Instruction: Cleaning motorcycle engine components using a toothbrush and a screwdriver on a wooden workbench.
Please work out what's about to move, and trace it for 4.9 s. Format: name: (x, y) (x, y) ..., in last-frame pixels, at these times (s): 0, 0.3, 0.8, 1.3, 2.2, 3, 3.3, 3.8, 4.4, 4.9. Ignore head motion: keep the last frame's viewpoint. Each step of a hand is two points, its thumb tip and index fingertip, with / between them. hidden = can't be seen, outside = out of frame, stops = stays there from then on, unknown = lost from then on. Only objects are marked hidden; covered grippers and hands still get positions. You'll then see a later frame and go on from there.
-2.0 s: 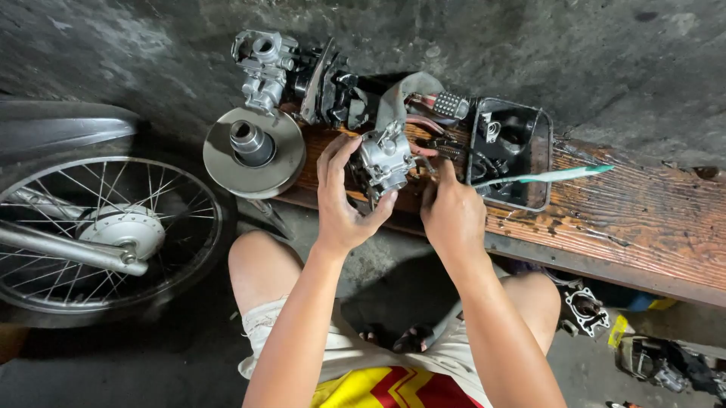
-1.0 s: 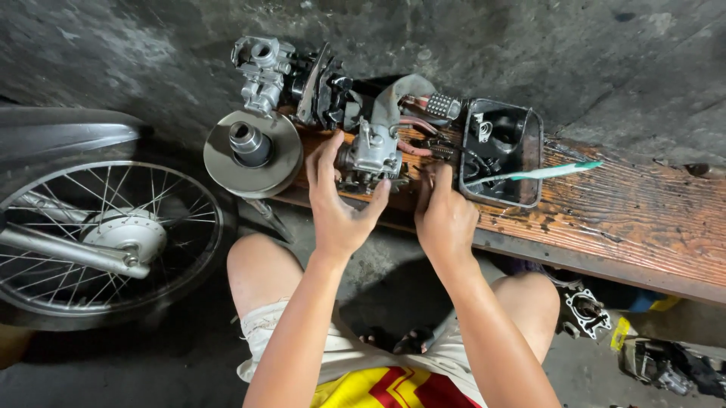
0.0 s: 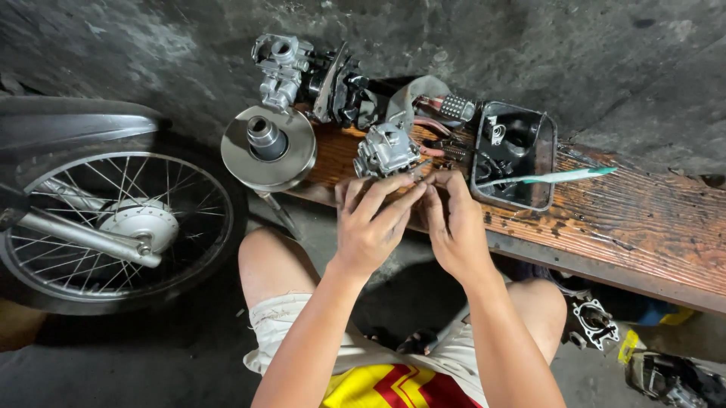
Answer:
screwdriver with stars-and-stripes handle: (438, 104) (438, 104) (438, 104) (441, 104) (519, 75) (490, 93) (489, 90) (486, 97) (465, 93) (461, 95)
small metal screw: (427, 181) (401, 169) (374, 151) (380, 152) hidden hidden hidden hidden hidden hidden
left hand: (410, 191)/(425, 188) (388, 178)/(400, 177) (373, 155)/(375, 146) (378, 160)/(378, 151) (402, 164)/(394, 118) (414, 165)/(393, 123) stops
right hand: (433, 188)/(422, 184) (408, 180)/(398, 182) (433, 179)/(423, 175) (461, 123)/(466, 100) (591, 52)/(580, 41) (572, 50)/(533, 44) (570, 47)/(531, 41) (560, 51)/(530, 39) (476, 59)/(495, 40) (512, 59)/(461, 35)

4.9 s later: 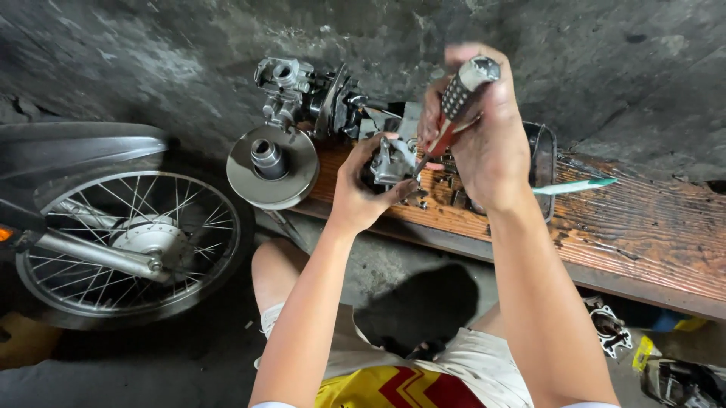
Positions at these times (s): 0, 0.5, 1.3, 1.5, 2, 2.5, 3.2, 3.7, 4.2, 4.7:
screwdriver with stars-and-stripes handle: (449, 122) (452, 129) (449, 129) (453, 120) (451, 120) (458, 132) (452, 129) (461, 132) (482, 152) (507, 186)
left hand: (415, 184)/(395, 138) (416, 189)/(394, 138) (414, 186)/(394, 137) (415, 187)/(394, 137) (415, 185)/(395, 136) (414, 186)/(394, 138) (413, 186)/(392, 136) (414, 186)/(391, 136) (415, 185)/(396, 130) (418, 191)/(409, 135)
right hand: (497, 88)/(449, 63) (468, 102)/(472, 87) (504, 90)/(438, 57) (433, 119)/(471, 95) (498, 89)/(439, 80) (460, 117)/(479, 98) (503, 91)/(441, 56) (475, 110)/(484, 95) (488, 131)/(559, 98) (548, 192)/(546, 165)

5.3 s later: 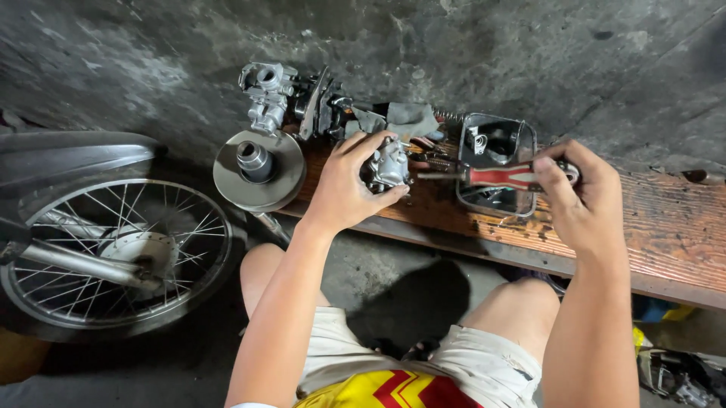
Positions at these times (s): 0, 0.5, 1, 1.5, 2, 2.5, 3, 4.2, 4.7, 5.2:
silver carburetor with float bowl: (389, 165) (391, 166) (392, 166) (393, 165) (401, 167) stops
left hand: (405, 190)/(393, 132) (405, 191)/(396, 133) (412, 191)/(395, 132) (411, 193)/(400, 135) (412, 196)/(411, 136) (410, 199)/(412, 138) stops
right hand: (542, 159)/(537, 173) (535, 165)/(530, 179) (532, 164)/(527, 176) (520, 171)/(523, 160) (535, 179)/(530, 161) (534, 168)/(537, 193) (568, 163)/(551, 160) (579, 173)/(556, 149) (569, 173)/(549, 160) (579, 169)/(558, 145)

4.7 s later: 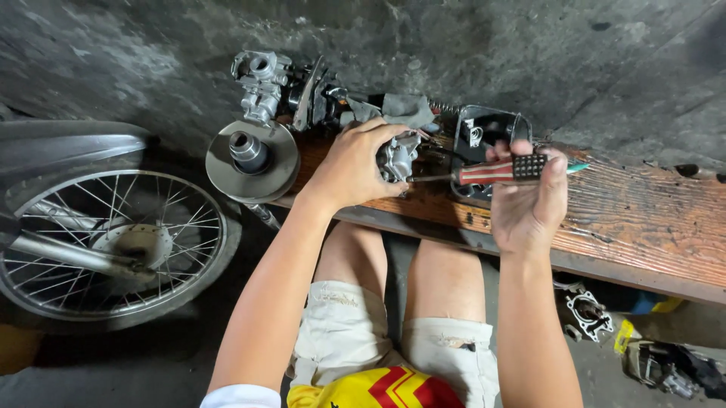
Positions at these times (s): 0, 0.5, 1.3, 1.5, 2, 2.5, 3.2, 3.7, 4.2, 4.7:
screwdriver with stars-and-stripes handle: (485, 173) (486, 170) (484, 174) (485, 180) (486, 189) (484, 189) (485, 184) stops
right hand: (561, 164)/(542, 151) (571, 160)/(551, 136) (543, 166)/(543, 145) (532, 156)/(541, 190) (529, 169)/(538, 205) (528, 169)/(530, 199) (560, 181)/(541, 165) (558, 177)/(545, 162) (564, 180)/(541, 145) (545, 174)/(542, 159)

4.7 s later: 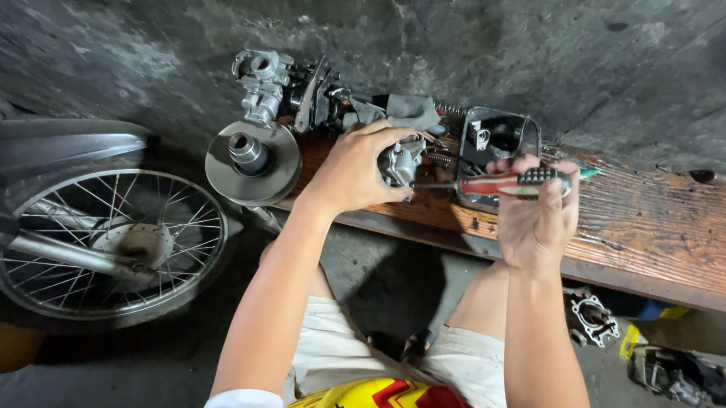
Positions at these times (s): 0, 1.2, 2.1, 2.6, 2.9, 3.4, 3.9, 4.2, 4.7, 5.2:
screwdriver with stars-and-stripes handle: (490, 185) (490, 185) (492, 190) (507, 171) (494, 169) (490, 167) (493, 164) (494, 164) (497, 152) (496, 157)
right hand: (556, 182)/(552, 166) (520, 187)/(533, 169) (516, 192)/(519, 181) (549, 169)/(549, 168) (532, 166)/(530, 165) (524, 164)/(523, 157) (532, 178)/(541, 149) (545, 151)/(532, 154) (585, 152)/(558, 118) (583, 148)/(563, 132)

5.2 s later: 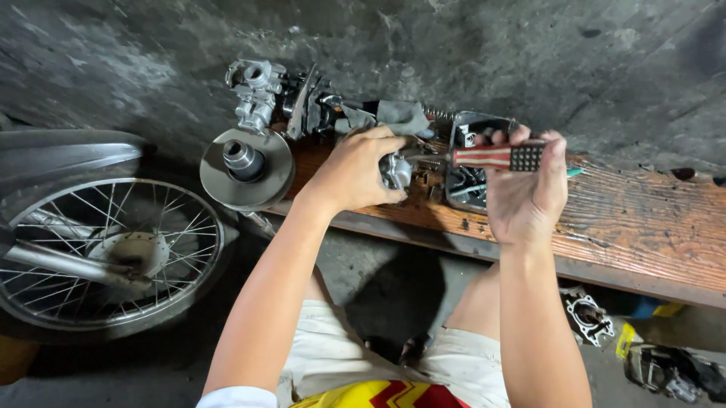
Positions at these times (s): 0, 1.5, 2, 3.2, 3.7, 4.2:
right hand: (562, 147)/(543, 133) (545, 144)/(535, 125) (575, 150)/(543, 131) (571, 144)/(545, 124) (529, 151)/(529, 125) (518, 147)/(509, 159)

